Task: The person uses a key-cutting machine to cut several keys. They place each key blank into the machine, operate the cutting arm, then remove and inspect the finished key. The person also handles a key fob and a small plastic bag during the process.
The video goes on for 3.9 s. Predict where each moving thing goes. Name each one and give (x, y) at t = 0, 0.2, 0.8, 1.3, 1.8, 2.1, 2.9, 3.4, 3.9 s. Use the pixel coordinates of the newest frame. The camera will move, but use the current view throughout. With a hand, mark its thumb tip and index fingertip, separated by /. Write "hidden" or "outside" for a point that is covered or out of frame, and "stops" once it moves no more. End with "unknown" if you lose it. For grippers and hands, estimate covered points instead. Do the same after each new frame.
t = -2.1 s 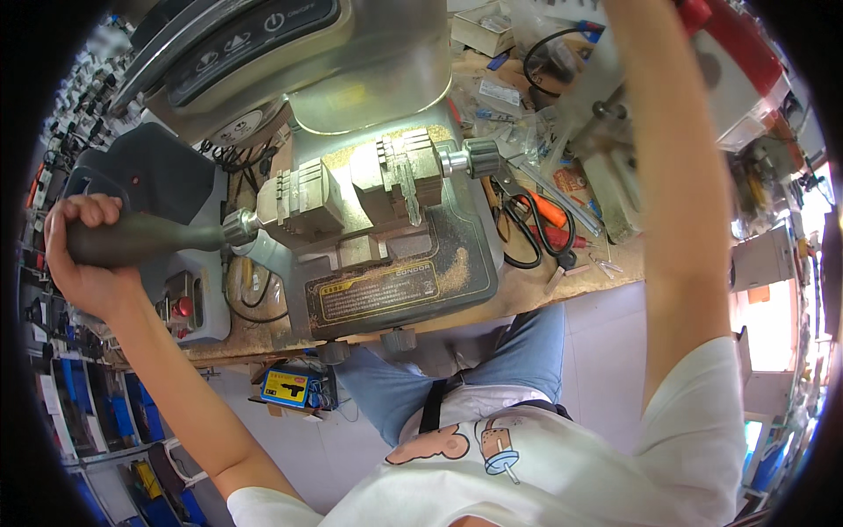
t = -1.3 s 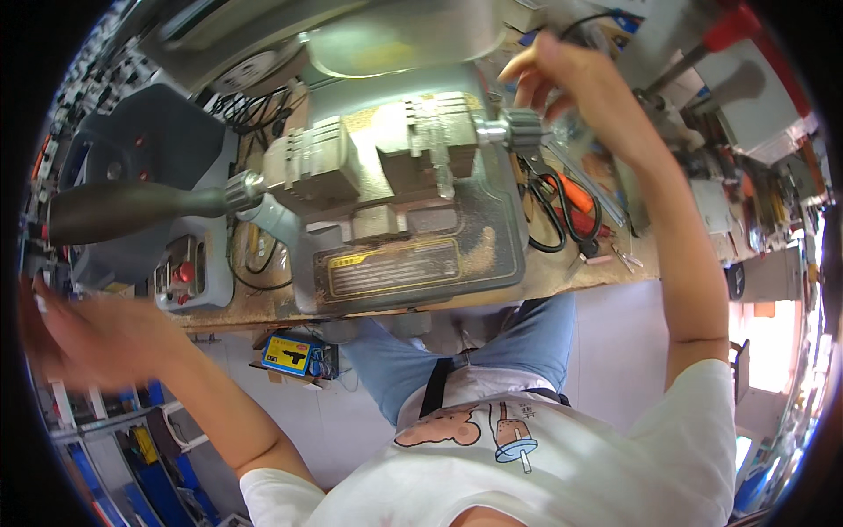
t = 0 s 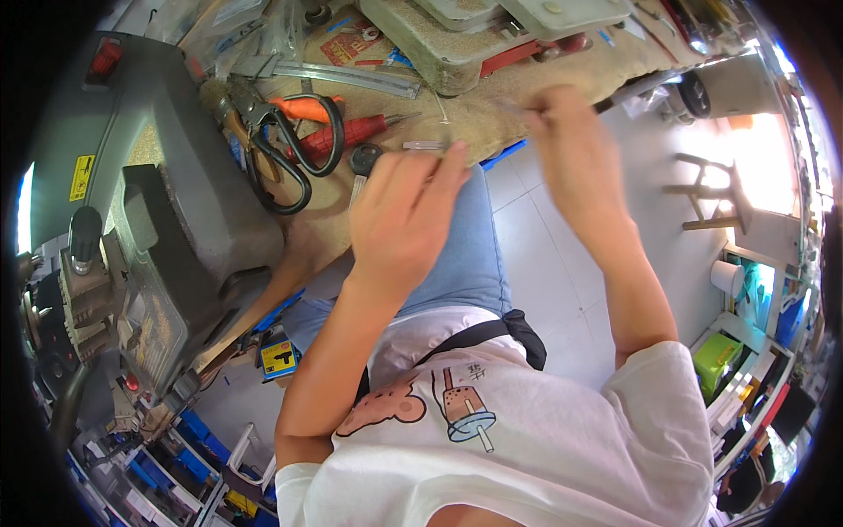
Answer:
silver key blade: (514, 108) (591, 148) (455, 212) (256, 398) (119, 234) (125, 245) (143, 273) (143, 268) (132, 238)
ribbed clamp knob: (84, 235) (84, 235) (84, 235) (84, 235) (84, 235) (84, 235) (107, 207) (120, 189) (128, 175)
left hand: (461, 175)/(466, 148) (514, 149)/(515, 128) (403, 260)/(378, 195) (182, 432)/(174, 410) (97, 330)/(71, 314) (98, 331)/(78, 299) (118, 325)/(77, 292) (122, 323)/(80, 290) (102, 452)/(80, 446)
right hand: (535, 125)/(540, 111) (605, 166)/(610, 162) (453, 252)/(461, 242) (243, 455)/(203, 454) (119, 317)/(89, 323) (124, 325)/(89, 326) (109, 250)/(96, 192) (94, 240)/(117, 176) unknown

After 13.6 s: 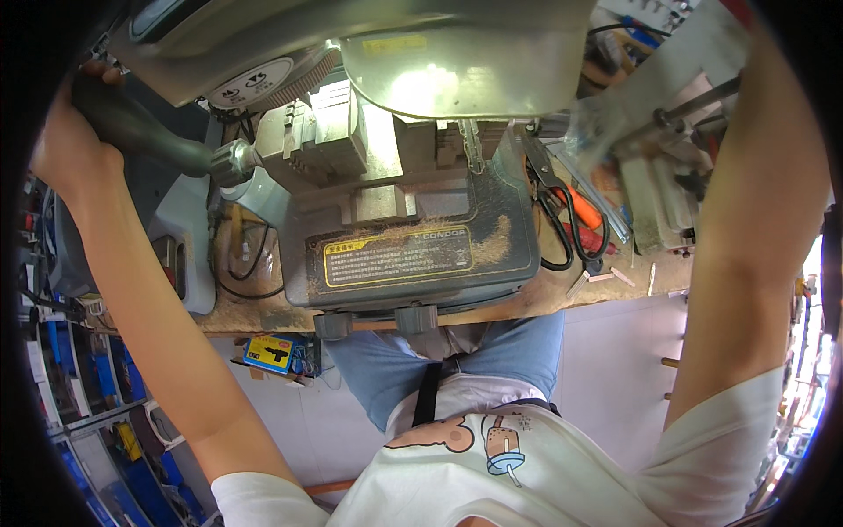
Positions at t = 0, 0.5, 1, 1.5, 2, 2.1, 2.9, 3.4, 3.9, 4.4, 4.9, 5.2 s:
key machine carriage with black handle: (138, 132) (130, 139) (120, 198) (100, 219) stops
silver key blade: (472, 145) (464, 144) (487, 167) (502, 192) (502, 192) (479, 203) (641, 271) (664, 283) (669, 280) hidden hidden hidden
silver key blade: (622, 277) (622, 277) (622, 277) (622, 277) (622, 277) (622, 277) (622, 277) (633, 297) (645, 320) (626, 297) (476, 152) (486, 199)

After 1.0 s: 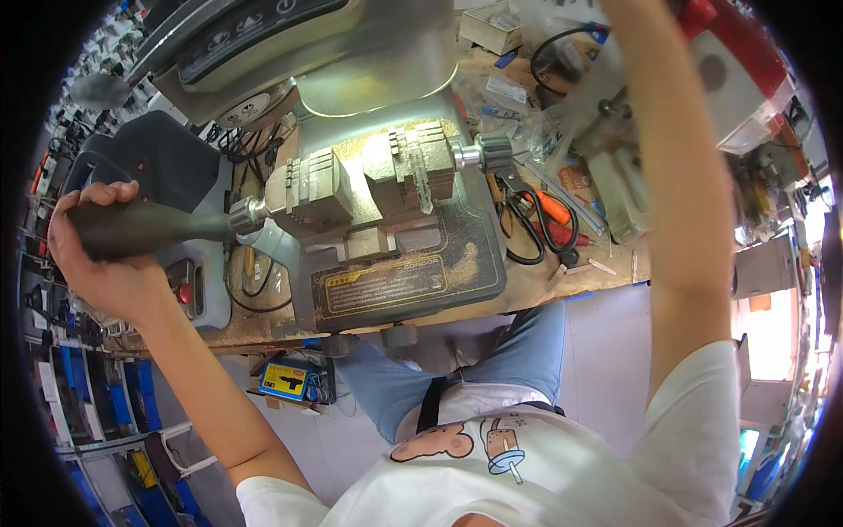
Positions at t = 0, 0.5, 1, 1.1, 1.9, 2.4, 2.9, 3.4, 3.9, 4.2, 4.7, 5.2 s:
key machine carriage with black handle: (145, 228) (129, 243) stops
silver key blade: (421, 182) (396, 188) (396, 188) (391, 201) (595, 251) (636, 264) (639, 259) hidden hidden hidden hidden hidden
silver key blade: (602, 266) (602, 266) (602, 266) (602, 266) (602, 266) (610, 280) (620, 297) (551, 262) (387, 168) (390, 195) (390, 198) (391, 184)
ribbed clamp knob: (494, 153) (494, 153) (494, 153) (494, 153) (494, 153) (494, 153) (494, 153) (494, 153) (494, 153) (494, 153) (478, 162) (478, 164)
left hand: (61, 232)/(70, 208) (228, 365)/(184, 345) (385, 240)/(376, 215) (381, 227)/(380, 193) (593, 330)/(609, 313) (586, 294)/(596, 277) (609, 334)/(613, 333) (488, 388)/(523, 392) (350, 218)/(362, 173) (403, 225)/(391, 173) (428, 232)/(382, 169) (344, 290)/(265, 211)

